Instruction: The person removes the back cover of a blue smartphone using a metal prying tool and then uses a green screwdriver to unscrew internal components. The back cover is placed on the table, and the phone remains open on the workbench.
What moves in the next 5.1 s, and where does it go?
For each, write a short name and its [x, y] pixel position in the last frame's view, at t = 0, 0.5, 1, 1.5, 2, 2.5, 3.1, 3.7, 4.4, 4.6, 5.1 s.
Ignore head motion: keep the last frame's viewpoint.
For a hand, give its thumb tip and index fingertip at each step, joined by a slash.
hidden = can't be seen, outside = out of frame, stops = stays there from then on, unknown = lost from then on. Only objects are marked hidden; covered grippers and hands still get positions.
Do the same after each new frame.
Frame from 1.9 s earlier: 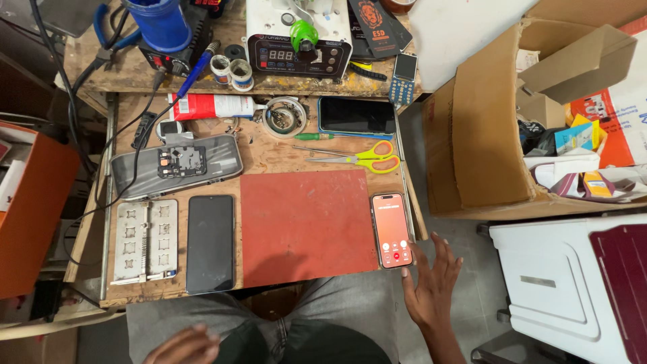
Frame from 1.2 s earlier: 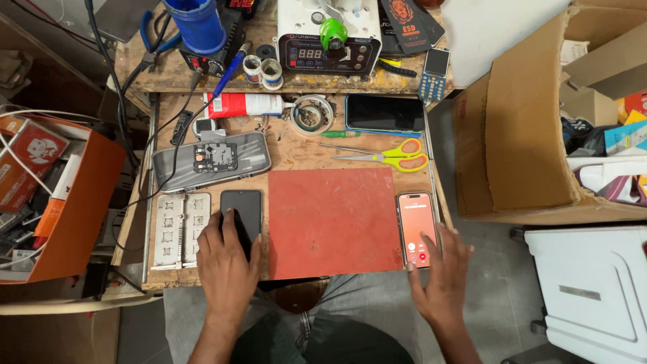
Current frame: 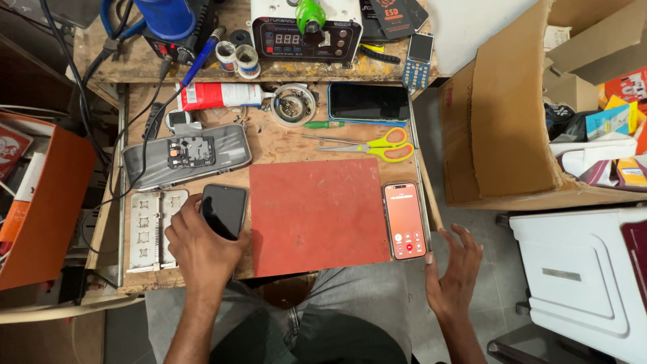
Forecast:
blue-backed smartphone: [222, 217] [246, 235] [292, 233] [302, 240] [302, 236] [305, 233] [313, 252] [300, 238] [308, 235] [309, 236] [296, 238]
left hand: [246, 234]/[198, 198] [258, 241]/[212, 191] [280, 245]/[270, 187] [293, 269]/[289, 210] [282, 265]/[285, 213] [282, 261]/[283, 212] [288, 275]/[289, 227] [298, 263]/[286, 212] [315, 261]/[312, 206] [315, 257]/[310, 212] [327, 254]/[319, 210]
right hand: [429, 255]/[444, 232] [397, 276]/[402, 245] [299, 301]/[306, 234] [344, 256]/[323, 213] [339, 249]/[346, 212] [339, 244]/[345, 207] [342, 259]/[345, 220] [328, 246]/[336, 217] [353, 243]/[351, 219] [360, 246]/[359, 228] [349, 257]/[345, 242]

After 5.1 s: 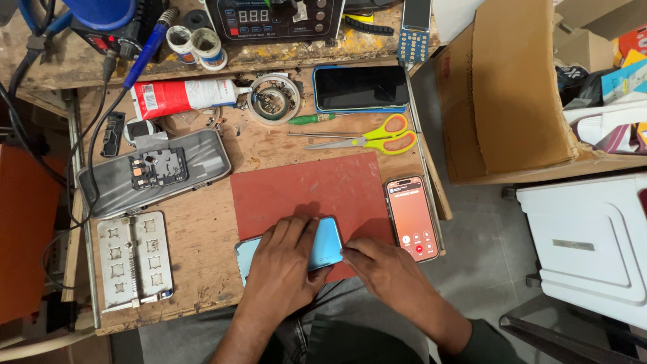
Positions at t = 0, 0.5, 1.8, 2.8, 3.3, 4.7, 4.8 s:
blue-backed smartphone: [291, 251] [291, 251] [325, 283] [326, 293] [306, 265] [307, 253] [307, 253]
left hand: [326, 268]/[313, 220] [320, 272]/[318, 222] [341, 293]/[314, 251] [345, 297]/[314, 265] [328, 287]/[330, 244] [356, 281]/[348, 226] [356, 280]/[349, 227]
right hand: [351, 266]/[346, 251] [364, 267]/[355, 253] [352, 311]/[349, 288] [354, 322]/[351, 295] [360, 287]/[358, 257] [356, 247]/[357, 223] [357, 246]/[357, 223]

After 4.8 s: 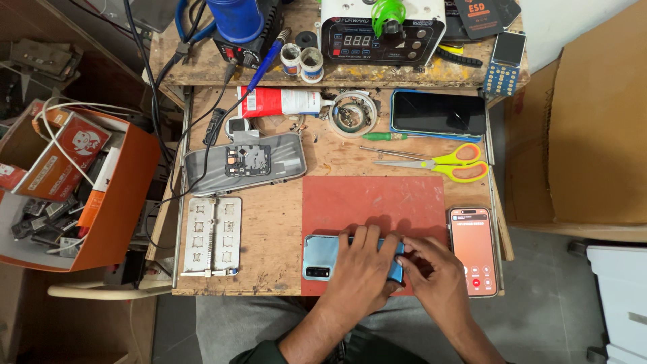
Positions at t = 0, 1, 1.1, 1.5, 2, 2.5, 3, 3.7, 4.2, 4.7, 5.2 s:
left hand: [396, 292]/[397, 240] [400, 291]/[392, 240] [400, 290]/[392, 239] [397, 286]/[389, 239] [398, 286]/[388, 236] [396, 284]/[390, 247] [396, 285]/[390, 243] [395, 283]/[389, 238] [398, 284]/[389, 235] [393, 287]/[382, 239] [393, 286]/[383, 235]
right hand: [400, 260]/[404, 238] [400, 261]/[404, 237] [399, 261]/[403, 237] [398, 261]/[402, 240] [398, 261]/[401, 240] [405, 262]/[404, 241] [400, 263]/[402, 242] [403, 262]/[402, 241] [404, 265]/[406, 237] [449, 290]/[517, 251] [452, 287]/[511, 249]

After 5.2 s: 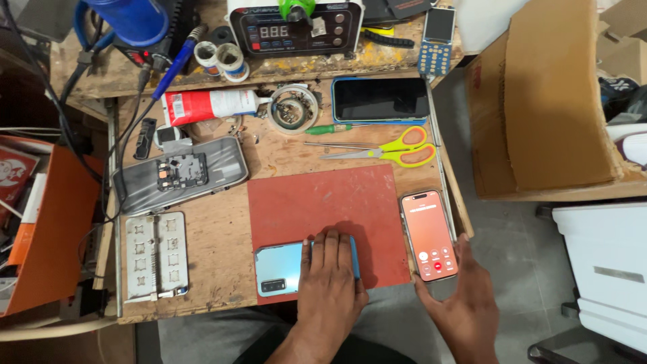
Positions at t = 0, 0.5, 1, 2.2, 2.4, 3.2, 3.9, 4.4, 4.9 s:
blue-backed smartphone: [305, 266] [305, 267] [307, 267] [304, 269] [306, 267] [303, 263] [295, 260] [290, 268] [299, 264]
black iPhone in clear case with red call screen: [430, 236] [445, 238] [494, 280] [392, 328] hidden hidden hidden hidden hidden
left hand: [357, 287]/[341, 235] [357, 285]/[341, 236] [358, 285]/[343, 236] [364, 283]/[340, 234] [357, 286]/[341, 235] [357, 282]/[341, 239] [354, 284]/[331, 235] [347, 289]/[324, 245] [354, 284]/[334, 244]
right hand: [416, 278]/[467, 234] [465, 277]/[499, 232] [532, 329]/[464, 252] [440, 345]/[417, 271] [441, 349]/[419, 278] [413, 347]/[393, 293] [381, 357]/[361, 327] [361, 328]/[345, 319] [349, 157]/[345, 143]

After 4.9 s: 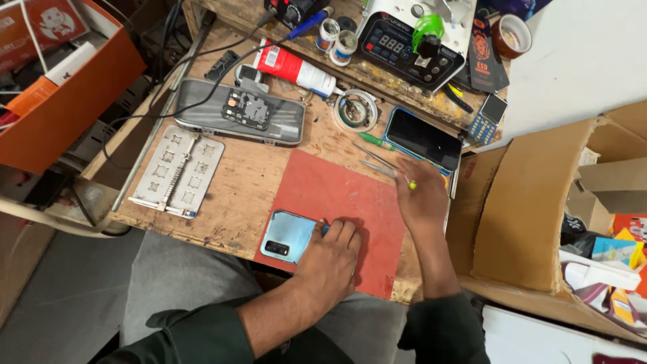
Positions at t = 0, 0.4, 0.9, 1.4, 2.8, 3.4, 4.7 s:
blue-backed smartphone: [306, 243] [316, 247] [315, 239] [327, 240] [328, 241] [328, 243] [333, 251]
metal tweezers (prying tool): [378, 158] [391, 167] [433, 248] [459, 265] [420, 298] [418, 293] [432, 266]
left hand: [350, 281]/[347, 238] [346, 284]/[356, 232] [348, 266]/[359, 220] [363, 275]/[365, 225] [371, 276]/[363, 228] [373, 270]/[365, 229] [360, 273]/[362, 239]
right hand: [395, 172]/[399, 159] [387, 169]/[392, 164] [411, 246]/[412, 239] [430, 258]/[437, 244] [397, 260]/[402, 257] [398, 256]/[405, 252] [411, 249]/[413, 244]

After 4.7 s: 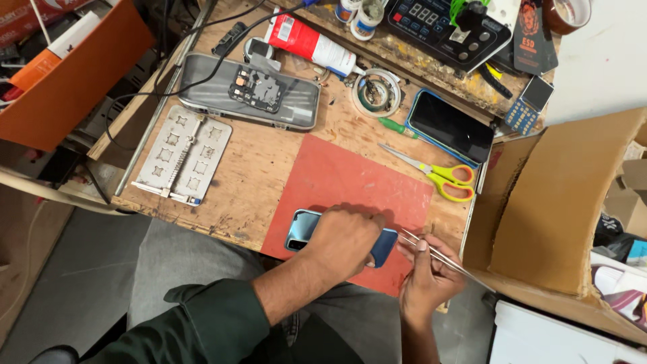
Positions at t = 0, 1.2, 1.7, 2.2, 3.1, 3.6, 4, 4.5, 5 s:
metal tweezers (prying tool): [446, 260] [448, 264] [451, 257] [449, 252] [443, 243] [460, 266] [447, 251] [443, 263] [445, 258]
left hand: [368, 262]/[372, 228] [367, 257]/[372, 234] [367, 254]/[373, 241] [367, 252]/[372, 247] [368, 256]/[374, 249] [369, 257]/[376, 251] [372, 257]/[379, 250] [379, 256]/[393, 244] [379, 255]/[387, 245]
right hand: [424, 241]/[427, 235] [427, 245]/[427, 238] [429, 246]/[429, 237] [429, 246]/[426, 237] [426, 242]/[428, 220] [426, 254]/[431, 251] [424, 251]/[427, 246] [421, 259]/[423, 254] [423, 253]/[421, 252]

